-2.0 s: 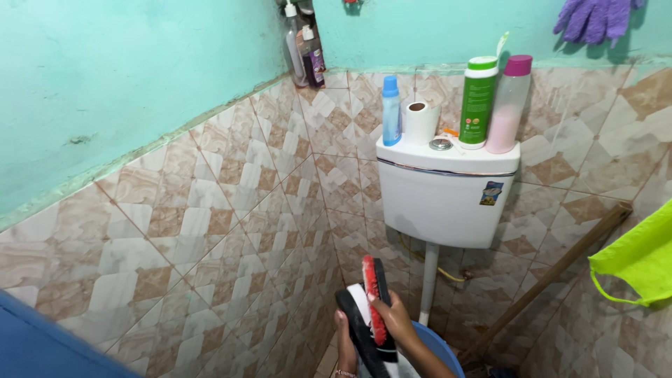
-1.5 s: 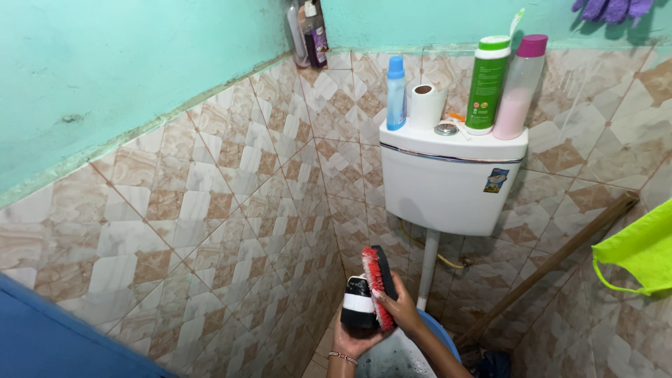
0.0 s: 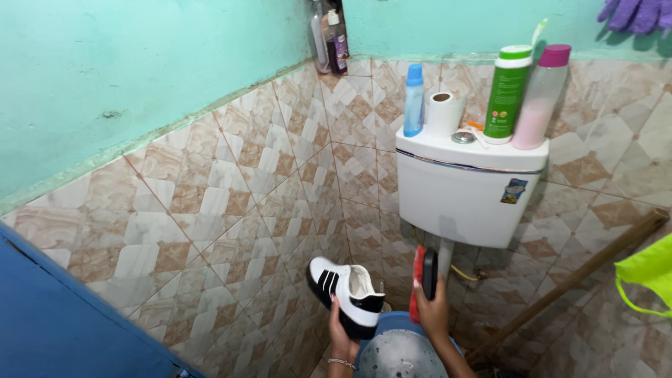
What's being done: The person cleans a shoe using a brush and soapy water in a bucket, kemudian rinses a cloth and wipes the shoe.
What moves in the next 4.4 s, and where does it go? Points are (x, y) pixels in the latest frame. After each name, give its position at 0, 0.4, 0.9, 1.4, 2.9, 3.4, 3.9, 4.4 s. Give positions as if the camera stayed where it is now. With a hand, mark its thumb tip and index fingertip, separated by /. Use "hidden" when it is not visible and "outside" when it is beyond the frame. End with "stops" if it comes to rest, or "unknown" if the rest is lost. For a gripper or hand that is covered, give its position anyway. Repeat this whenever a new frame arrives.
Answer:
black and white sneaker: (344, 295) (344, 350) outside (341, 359) outside (337, 377) outside outside
black scrub brush with red bristles: (423, 281) (389, 341) (375, 364) (367, 338) (340, 344) (367, 353) (345, 358) (342, 338)
left hand: (332, 299)/(348, 288) (330, 341)/(348, 338) outside (350, 346)/(330, 333) (323, 343)/(328, 341) (322, 342)/(325, 338) (324, 342)/(328, 339) (325, 348)/(329, 343)
right hand: (411, 286)/(429, 268) (390, 333)/(385, 328) (373, 355)/(369, 364) (366, 333)/(359, 336) (338, 359)/(341, 341) (357, 361)/(372, 352) (347, 365)/(356, 347) (338, 351)/(340, 333)

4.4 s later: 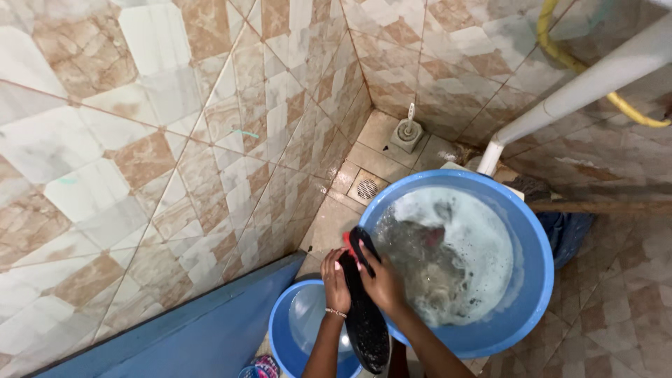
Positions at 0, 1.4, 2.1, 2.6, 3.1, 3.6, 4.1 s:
black and white sneaker: (364, 313) (361, 314) (360, 316) (361, 311) (362, 299) stops
black scrub brush with red bristles: (362, 254) (377, 293) (370, 282) (438, 225) (432, 257) (419, 287) (379, 293)
left hand: (338, 266)/(342, 252) (334, 260)/(335, 253) (335, 263)/(337, 254) (336, 260)/(337, 251) (330, 245)/(332, 240) (326, 247)/(334, 238) (328, 246)/(338, 239)
right hand: (358, 274)/(360, 248) (379, 309)/(385, 279) (372, 299)/(375, 273) (426, 242)/(446, 231) (437, 260)/(454, 243) (422, 289)/(419, 276) (380, 304)/(379, 277)

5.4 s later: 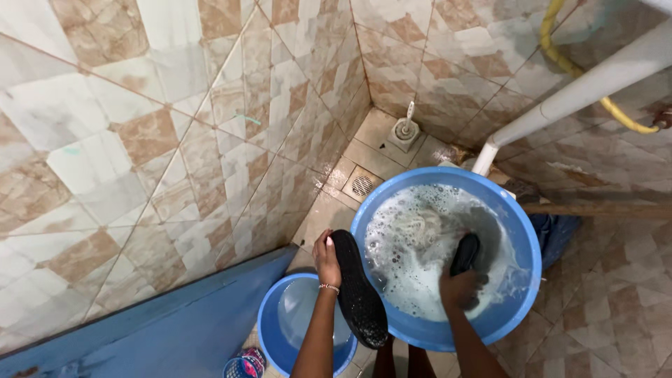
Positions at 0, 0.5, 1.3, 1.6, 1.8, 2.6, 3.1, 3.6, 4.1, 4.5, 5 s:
black and white sneaker: (358, 290) (355, 291) (362, 294) (359, 288) (360, 285) (351, 272) (349, 264) (355, 268) (354, 274) (357, 278) (351, 264)
black scrub brush with red bristles: (464, 259) (355, 261) (349, 245) (370, 250) (400, 259) (425, 289) (371, 305) (373, 299) (369, 255) (413, 275) (380, 313)
left hand: (328, 239)/(331, 231) (325, 241)/(334, 232) (331, 241)/(334, 231) (336, 256)/(328, 256) (348, 260)/(321, 258) (342, 254)/(319, 258) (338, 252)/(323, 252) (341, 257)/(328, 240) (340, 258)/(327, 239) (343, 261)/(321, 246) (339, 254)/(317, 252)
right hand: (454, 261)/(474, 259) (356, 286)/(363, 257) (346, 259)/(349, 234) (368, 257)/(379, 234) (406, 262)/(418, 247) (412, 293)/(423, 279) (371, 317)/(374, 289) (376, 318)/(377, 290) (369, 274)/(374, 250) (410, 285)/(418, 268) (384, 333)/(388, 296)

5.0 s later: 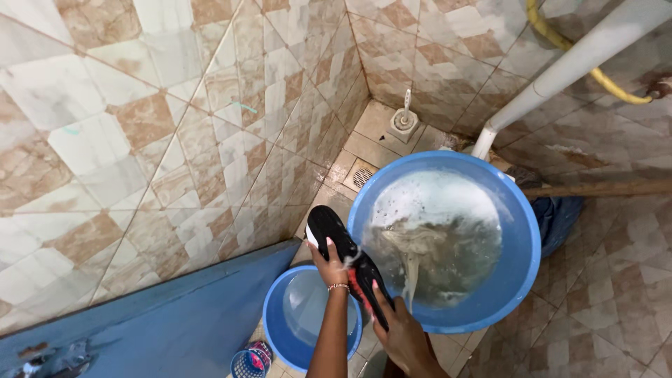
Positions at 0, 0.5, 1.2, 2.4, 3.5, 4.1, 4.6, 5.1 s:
black scrub brush with red bristles: (369, 293) (364, 270) (366, 277) (378, 270) (373, 256) (377, 293) (453, 231) (412, 276)
left hand: (330, 240)/(308, 240) (324, 246)/(313, 243) (327, 239)/(311, 235) (324, 236)/(309, 224) (339, 234)/(314, 229) (340, 233)/(315, 225) (338, 233)/(311, 225) (346, 234)/(317, 222)
right hand: (373, 312)/(376, 275) (369, 298)/(369, 263) (375, 296)/(373, 261) (386, 290)/(404, 261) (378, 276)/(387, 252) (379, 312)/(384, 281) (435, 247)/(457, 238) (404, 299)/(420, 272)

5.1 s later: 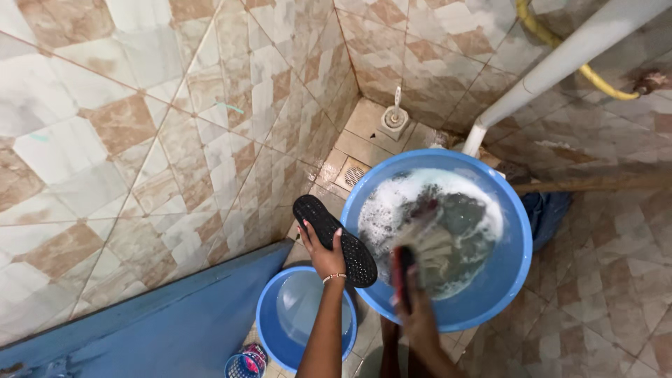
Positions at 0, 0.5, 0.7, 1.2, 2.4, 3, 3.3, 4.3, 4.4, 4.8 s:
black scrub brush with red bristles: (403, 277) (377, 282) (362, 247) (371, 274) (433, 270) stops
beige cloth: (433, 252) (433, 252) (433, 252) (433, 252) (473, 249) (435, 245) (470, 246) (379, 276) (374, 279) (392, 272)
right hand: (396, 297)/(412, 270) (374, 305)/(379, 273) (366, 279)/(370, 251) (377, 300)/(378, 267) (500, 228)/(493, 218) (432, 235)/(433, 232) (497, 229)/(481, 225) (386, 249)/(373, 241) (377, 245)/(367, 243) (384, 247)/(384, 251)

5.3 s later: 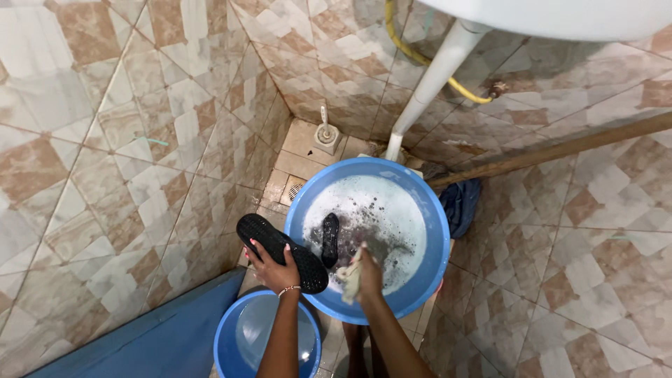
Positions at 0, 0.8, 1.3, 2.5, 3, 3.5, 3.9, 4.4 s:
black scrub brush with red bristles: (330, 239) (330, 239) (341, 229) (314, 275) (312, 262) (382, 228) (318, 269) (314, 284)
right hand: (367, 246)/(356, 257) (392, 237)/(396, 227) (338, 242)/(356, 227) (317, 285)/(313, 260) (318, 275)/(314, 250) (365, 235)/(374, 232) (320, 289)/(325, 263) (315, 302)/(319, 277)

